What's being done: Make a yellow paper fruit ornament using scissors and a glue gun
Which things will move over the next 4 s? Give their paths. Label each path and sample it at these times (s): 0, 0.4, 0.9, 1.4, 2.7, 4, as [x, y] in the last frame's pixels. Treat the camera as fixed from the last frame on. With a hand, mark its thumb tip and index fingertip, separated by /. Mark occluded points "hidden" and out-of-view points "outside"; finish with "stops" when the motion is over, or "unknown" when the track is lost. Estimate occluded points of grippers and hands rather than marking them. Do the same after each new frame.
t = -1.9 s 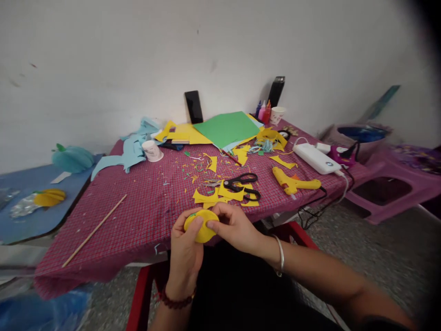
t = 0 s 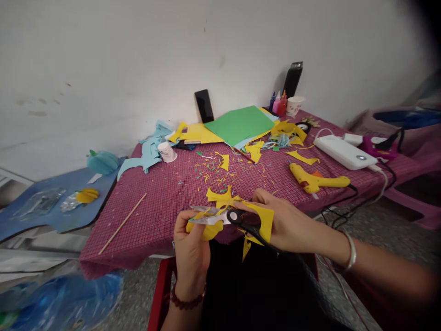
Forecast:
yellow paper fruit with green leaf: [207, 227] [208, 227] [209, 227] [216, 229] [224, 233] [226, 235]
black-handled scissors: [238, 218] [240, 217] [240, 219] [242, 221] [251, 227] [256, 228]
curved yellow paper offcut: [265, 220] [266, 219] [267, 222] [267, 226] [279, 231] [286, 232]
left hand: [206, 216]/[197, 217] [205, 215]/[196, 217] [210, 216]/[200, 217] [218, 220]/[206, 219] [227, 225]/[214, 223] [232, 228]/[220, 222]
right hand: [247, 230]/[245, 224] [249, 229]/[245, 222] [251, 232]/[246, 225] [248, 235]/[239, 222] [257, 243]/[249, 230] [265, 238]/[258, 233]

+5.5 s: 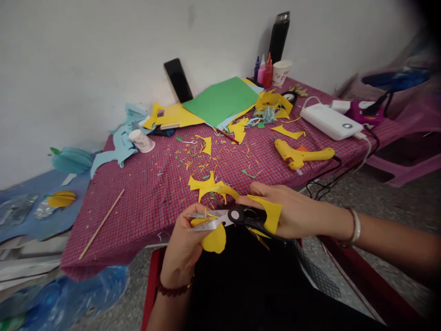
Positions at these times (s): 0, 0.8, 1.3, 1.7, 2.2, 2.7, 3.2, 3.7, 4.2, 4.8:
yellow paper fruit with green leaf: [212, 235] [215, 234] [215, 233] [207, 227] [200, 224] [204, 212] [210, 213] [199, 214] [211, 189] [212, 217]
black-handled scissors: [239, 216] [242, 215] [242, 214] [245, 156] stops
curved yellow paper offcut: [271, 213] [275, 214] [273, 214] [247, 164] [245, 178] stops
left hand: [220, 225]/[208, 219] [224, 223]/[212, 217] [224, 221]/[211, 216] [213, 222]/[205, 219] [209, 218]/[197, 207] [202, 212]/[197, 216] [207, 212]/[208, 204] [200, 217]/[200, 211] [218, 217]/[223, 205] [198, 191]/[202, 200]
right hand: [254, 221]/[242, 212] [255, 218]/[251, 214] [254, 219]/[245, 211] [252, 168]/[247, 155] [215, 231]/[223, 225] [212, 214]/[227, 217] [211, 221]/[209, 214] [216, 208]/[214, 203] [214, 197]/[217, 197] [215, 212]/[219, 216]

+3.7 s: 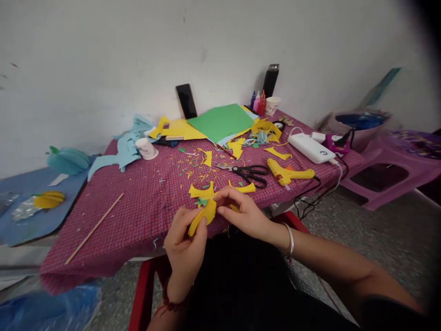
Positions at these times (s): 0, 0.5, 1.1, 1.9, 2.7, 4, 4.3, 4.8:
yellow paper fruit with green leaf: [203, 216] [214, 195] [214, 220] [212, 209] [212, 214] [215, 223] [213, 219] [214, 216]
left hand: [204, 219]/[205, 213] [219, 221]/[225, 210] [204, 196]/[206, 205] [213, 212]/[210, 204] [218, 218]/[212, 209] [205, 207]/[210, 201] [217, 217]/[217, 207] [214, 209]/[211, 204]
right hand: [218, 212]/[217, 208] [218, 202]/[219, 203] [217, 215]/[220, 220] [219, 201]/[222, 208] [219, 214]/[221, 221] [215, 221]/[219, 219] [214, 219]/[219, 218] [213, 211]/[217, 210]

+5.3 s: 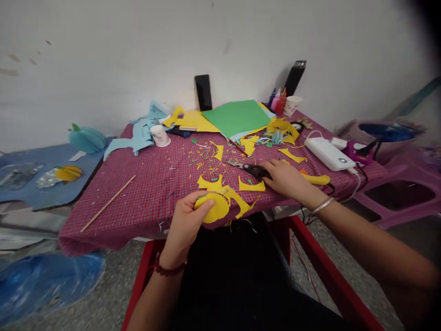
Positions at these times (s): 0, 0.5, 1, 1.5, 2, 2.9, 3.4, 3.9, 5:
yellow paper fruit with green leaf: [213, 207] [209, 209] [212, 223] [214, 227] [216, 227] [217, 227] [211, 213] [210, 209] [222, 216]
black-handled scissors: [252, 169] [257, 172] [249, 206] [249, 207] [249, 206] [250, 207] [251, 208] [248, 210] [255, 186]
curved yellow paper offcut: [252, 186] [267, 202] [251, 228] stops
left hand: [216, 200]/[215, 195] [214, 207]/[219, 204] [218, 217]/[221, 207] [218, 222]/[220, 206] [221, 217]/[222, 207] [224, 215]/[224, 209] [216, 208]/[214, 204] [216, 211]/[219, 208] [222, 202]/[218, 203]
right hand: [264, 176]/[260, 168] [263, 190]/[253, 164] [261, 212]/[242, 193] [262, 212]/[242, 194] [263, 212]/[243, 196] [263, 213]/[246, 197] [261, 221]/[246, 196] [268, 214]/[244, 195] [256, 199]/[249, 180]

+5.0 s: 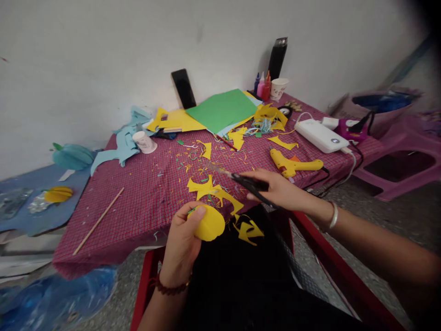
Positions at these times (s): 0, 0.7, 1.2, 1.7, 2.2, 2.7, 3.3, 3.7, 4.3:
yellow paper fruit with green leaf: [209, 222] [200, 199] [207, 186] [205, 193] [202, 199] [196, 197] [190, 197] [197, 202] [202, 204]
black-handled scissors: [245, 183] [246, 165] stops
left hand: [207, 208]/[204, 208] [178, 197]/[177, 185] unknown
right hand: [247, 197]/[237, 178] [203, 206]/[208, 206] [209, 193]/[213, 192] [210, 196]/[213, 197] [209, 201]/[211, 202] [211, 207]/[206, 184] [214, 198]/[210, 203] [209, 207]/[202, 201] [207, 212]/[206, 204]

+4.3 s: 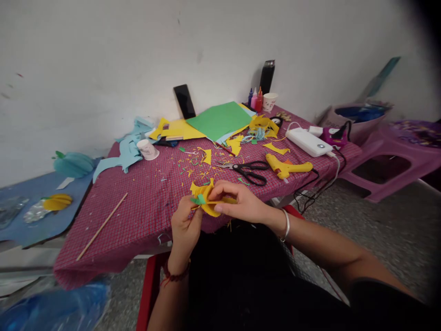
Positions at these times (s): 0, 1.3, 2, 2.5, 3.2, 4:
left hand: [202, 208]/[206, 204] [212, 213]/[212, 209] [204, 216]/[201, 217] [202, 210]/[203, 212] [206, 211]/[208, 224] [200, 208]/[195, 208]
right hand: [213, 208]/[211, 202] [212, 201]/[220, 207] [215, 203]/[221, 205] [217, 208]/[222, 211] [211, 211]/[215, 210] [213, 205]/[220, 212]

